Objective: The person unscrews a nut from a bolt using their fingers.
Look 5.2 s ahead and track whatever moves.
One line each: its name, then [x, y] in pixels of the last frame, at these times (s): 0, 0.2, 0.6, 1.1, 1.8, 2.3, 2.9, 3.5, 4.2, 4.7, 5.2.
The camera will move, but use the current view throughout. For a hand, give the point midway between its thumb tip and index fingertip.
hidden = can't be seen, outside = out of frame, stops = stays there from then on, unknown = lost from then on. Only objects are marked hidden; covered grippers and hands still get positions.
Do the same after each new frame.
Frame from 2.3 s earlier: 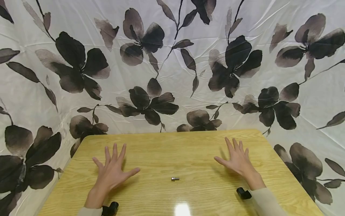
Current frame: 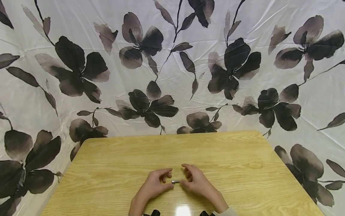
small silver bolt: [176, 182] [176, 182] [176, 182] [176, 183] [176, 170] [177, 161] stops
small silver hex nut: [174, 182] [174, 182] [174, 183] [174, 183] [174, 170] [175, 161] [177, 161] stops
left hand: [169, 177] [170, 179] [169, 182] [169, 183] [169, 171] [169, 162] stops
right hand: [176, 172] [173, 178] [173, 182] [172, 181] [173, 170] [174, 161] [176, 157] [173, 161] stops

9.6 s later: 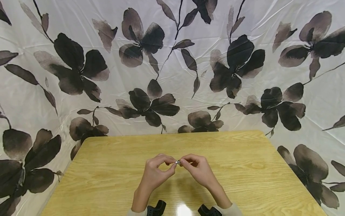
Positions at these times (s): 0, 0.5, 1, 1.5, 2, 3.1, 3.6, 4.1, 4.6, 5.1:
small silver bolt: [177, 162] [176, 163] [176, 163] [175, 164] [175, 164] [176, 164] [177, 165] [178, 166] stops

